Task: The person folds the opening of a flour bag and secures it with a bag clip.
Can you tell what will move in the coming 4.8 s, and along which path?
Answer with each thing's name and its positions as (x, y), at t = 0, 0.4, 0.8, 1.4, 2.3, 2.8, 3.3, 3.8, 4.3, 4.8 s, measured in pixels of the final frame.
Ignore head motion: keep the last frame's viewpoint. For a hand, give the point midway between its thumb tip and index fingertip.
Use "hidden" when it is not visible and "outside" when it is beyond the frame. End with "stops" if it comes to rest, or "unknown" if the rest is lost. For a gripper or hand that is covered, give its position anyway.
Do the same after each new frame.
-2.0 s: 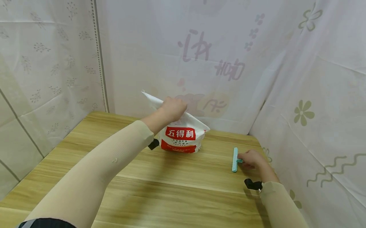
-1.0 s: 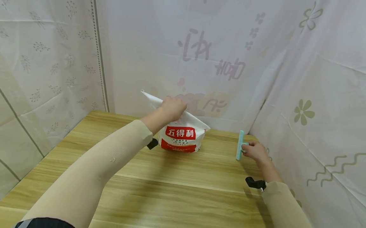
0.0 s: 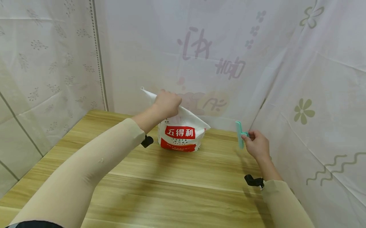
teal bag clip: (240, 135) (238, 131) (233, 125) (227, 118) (213, 111) (203, 106) (198, 112) (193, 113) (191, 116) (190, 116)
right hand: (252, 135) (251, 131) (246, 125) (238, 119) (225, 110) (215, 107) (211, 112) (206, 113) (202, 116) (200, 116)

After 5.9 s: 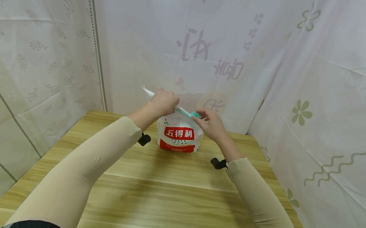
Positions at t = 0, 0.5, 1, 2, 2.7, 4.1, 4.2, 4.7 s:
left hand: (180, 107) (181, 106) (182, 103) (167, 88) (169, 86) (160, 93) (160, 93) (157, 94)
right hand: (201, 115) (216, 121) (214, 129) stops

